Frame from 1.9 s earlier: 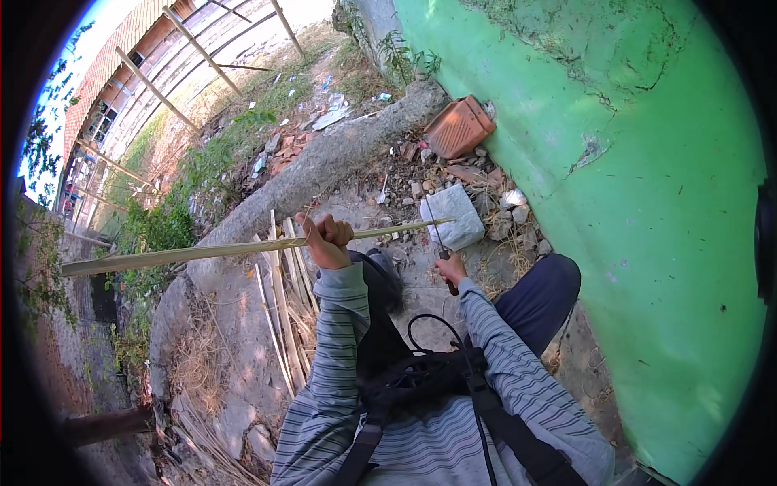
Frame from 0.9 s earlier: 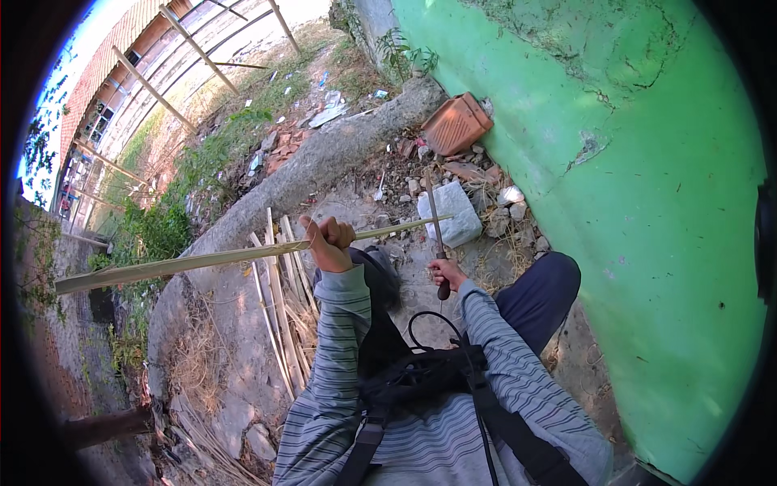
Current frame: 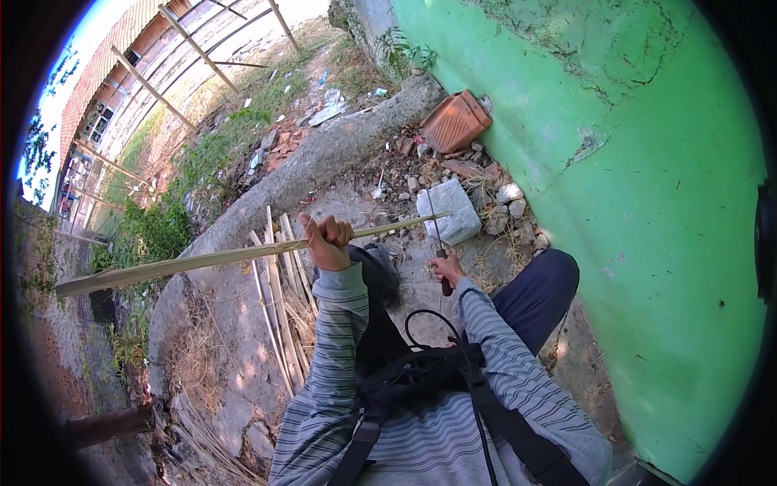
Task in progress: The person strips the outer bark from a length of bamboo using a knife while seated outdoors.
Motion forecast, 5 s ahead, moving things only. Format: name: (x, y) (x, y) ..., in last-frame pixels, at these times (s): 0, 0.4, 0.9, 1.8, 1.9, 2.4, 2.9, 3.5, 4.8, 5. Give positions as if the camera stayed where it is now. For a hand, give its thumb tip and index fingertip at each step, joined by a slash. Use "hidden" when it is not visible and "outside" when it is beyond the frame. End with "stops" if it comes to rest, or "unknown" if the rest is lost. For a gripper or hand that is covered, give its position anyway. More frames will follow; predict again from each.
long knife with curved brown handle: (438, 237) (410, 218) (440, 237) (433, 227) (444, 236) (398, 221) (438, 239) (413, 228) (445, 228) (444, 236)
right hand: (431, 261)/(431, 266) (420, 259)/(427, 263) (433, 261)/(434, 267) (437, 261)/(445, 265) (434, 263)/(437, 267) (416, 258)/(422, 259) (437, 263)/(442, 265) (421, 260)/(427, 263) (446, 263)/(450, 269) (434, 264)/(435, 269)

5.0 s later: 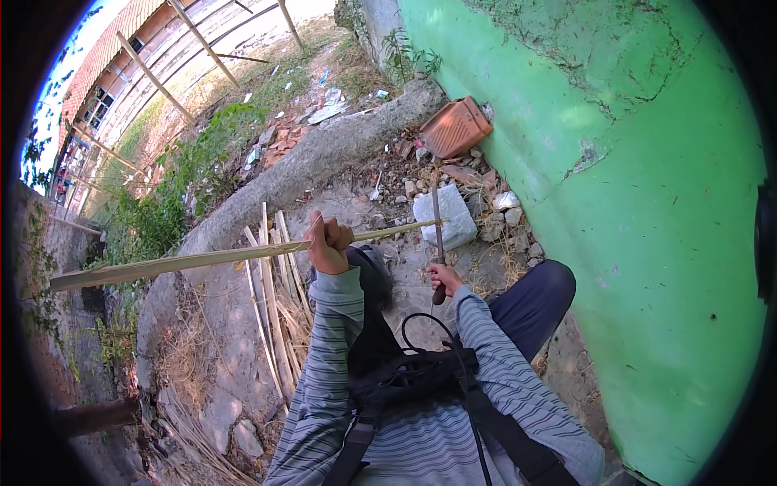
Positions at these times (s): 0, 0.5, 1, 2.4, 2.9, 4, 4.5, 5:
long bamboo strip: (276, 250) (274, 252) (276, 249) (274, 248) (272, 246) (266, 239) (261, 242) (270, 229)
long knife with curved brown handle: (439, 241) (404, 228) (441, 245) (446, 256) (436, 247) (453, 259) (429, 261) (429, 261)
left hand: (308, 215)/(323, 244) (308, 216)/(320, 246) (312, 213)/(324, 243) (302, 216)/(324, 242) (293, 217)/(321, 241) (303, 212)/(329, 238) (307, 208)/(331, 235) (310, 206)/(329, 233)
right hand: (428, 269)/(430, 274) (419, 266)/(425, 267) (437, 271)/(441, 278) (434, 277)/(435, 281) (435, 278)/(438, 282) (438, 285)/(441, 287) (439, 278)/(449, 261) (581, 287)/(589, 272)

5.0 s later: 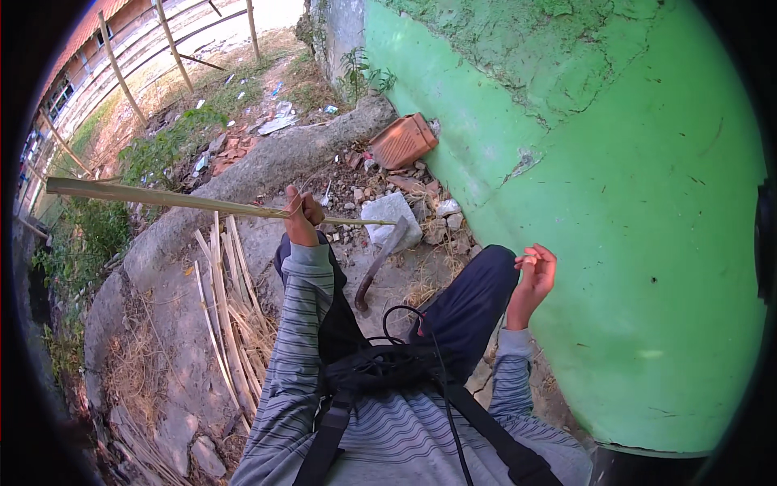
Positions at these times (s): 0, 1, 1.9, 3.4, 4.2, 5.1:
long bamboo strip: (246, 210) (253, 159) hidden (241, 200) (245, 211) (244, 203)
long knife with curved brown handle: (376, 264) (376, 264) (376, 264) (376, 264) (376, 264) (412, 249)
left hand: (287, 190)/(301, 218) (274, 141)/(290, 169) unknown
right hand: (526, 259)/(532, 246) (446, 355)/(448, 354) (451, 352)/(453, 353) (384, 279)/(385, 284) (381, 263)/(380, 266) (407, 242)/(406, 239)

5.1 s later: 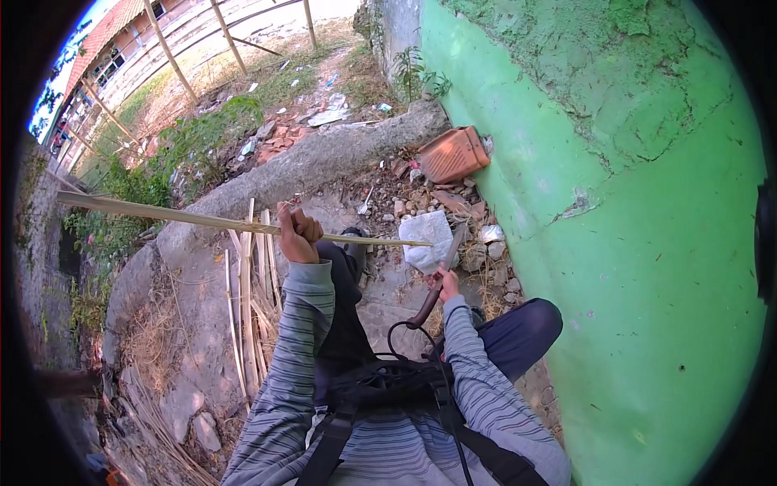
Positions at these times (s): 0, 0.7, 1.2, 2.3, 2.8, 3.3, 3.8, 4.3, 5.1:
long bamboo strip: (255, 227) (252, 231) (252, 228) (249, 230) (248, 230) (258, 229) (254, 239) (252, 238) (257, 243)
long knife with curved brown handle: (441, 278) (408, 253) (414, 258) (434, 278) (433, 281) (412, 263) (375, 259) (404, 280) (396, 271)
left hand: (275, 207)/(295, 233) (285, 210)/(305, 235) (268, 210)/(298, 226) (265, 213)/(297, 231) (273, 209)/(304, 230) (288, 208)/(298, 234) (286, 213)/(294, 240) (280, 211)/(290, 241) (299, 229)/(300, 248)
right hand: (438, 267)/(438, 264) (413, 265)/(414, 256) (413, 262)/(409, 258) (435, 278)/(428, 277) (431, 283)/(424, 282) (409, 286)/(419, 266) (393, 298)/(396, 278) (396, 301)/(403, 280) (391, 291)/(400, 291)

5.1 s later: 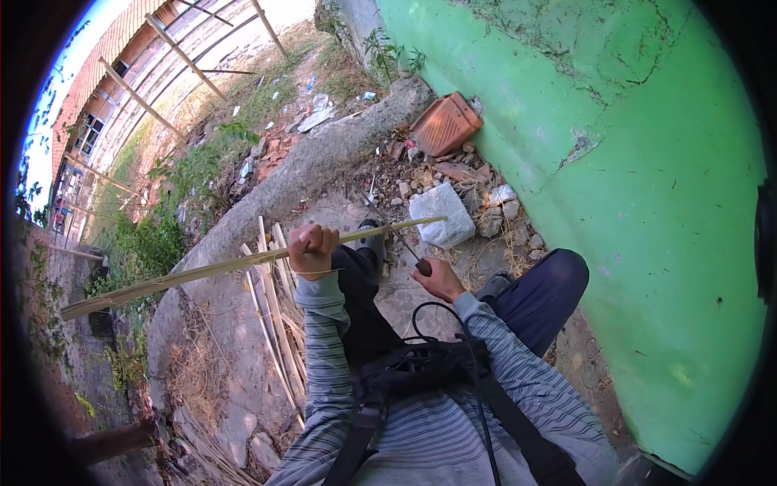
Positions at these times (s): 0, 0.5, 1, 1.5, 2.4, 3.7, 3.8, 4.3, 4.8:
long bamboo strip: (263, 258) (265, 261) (264, 262) (274, 269) (272, 267) (276, 279) stops
long knife with curved brown handle: (412, 252) (412, 247) (400, 241) (423, 242) (388, 240) (380, 238) stops
left hand: (301, 234)/(308, 251) (303, 240)/(311, 253) (300, 238)/(309, 253) (316, 251)/(320, 261) (272, 246)/(312, 256) (307, 249)/(316, 270) stops

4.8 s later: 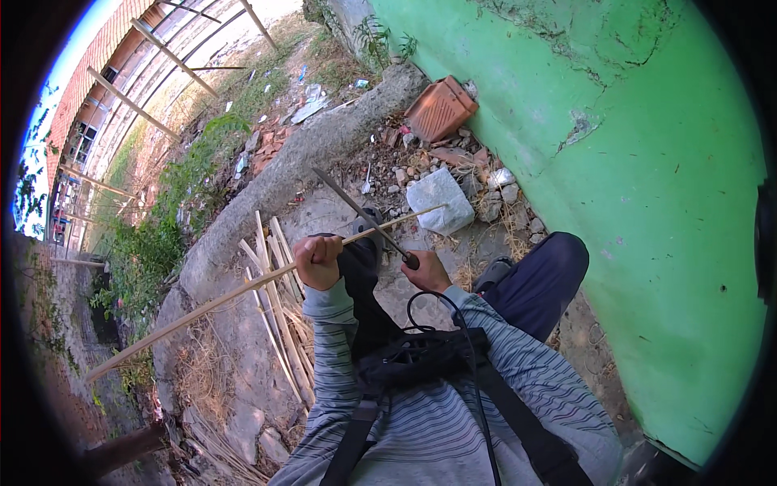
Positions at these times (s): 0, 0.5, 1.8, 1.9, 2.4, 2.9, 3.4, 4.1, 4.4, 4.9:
long knife with curved brown handle: (375, 226) (387, 223) (405, 229) (420, 224) (423, 226) (413, 221) (441, 224) (449, 234) (451, 232) (402, 229)
right hand: (403, 266)/(410, 266) (409, 261)/(418, 262) (416, 260)/(422, 260) (428, 254)/(432, 255) (429, 255)/(434, 254) (427, 256)/(434, 257) (443, 258)/(449, 262) (446, 262)/(448, 268) (449, 261)/(452, 268) (413, 258)/(422, 260)

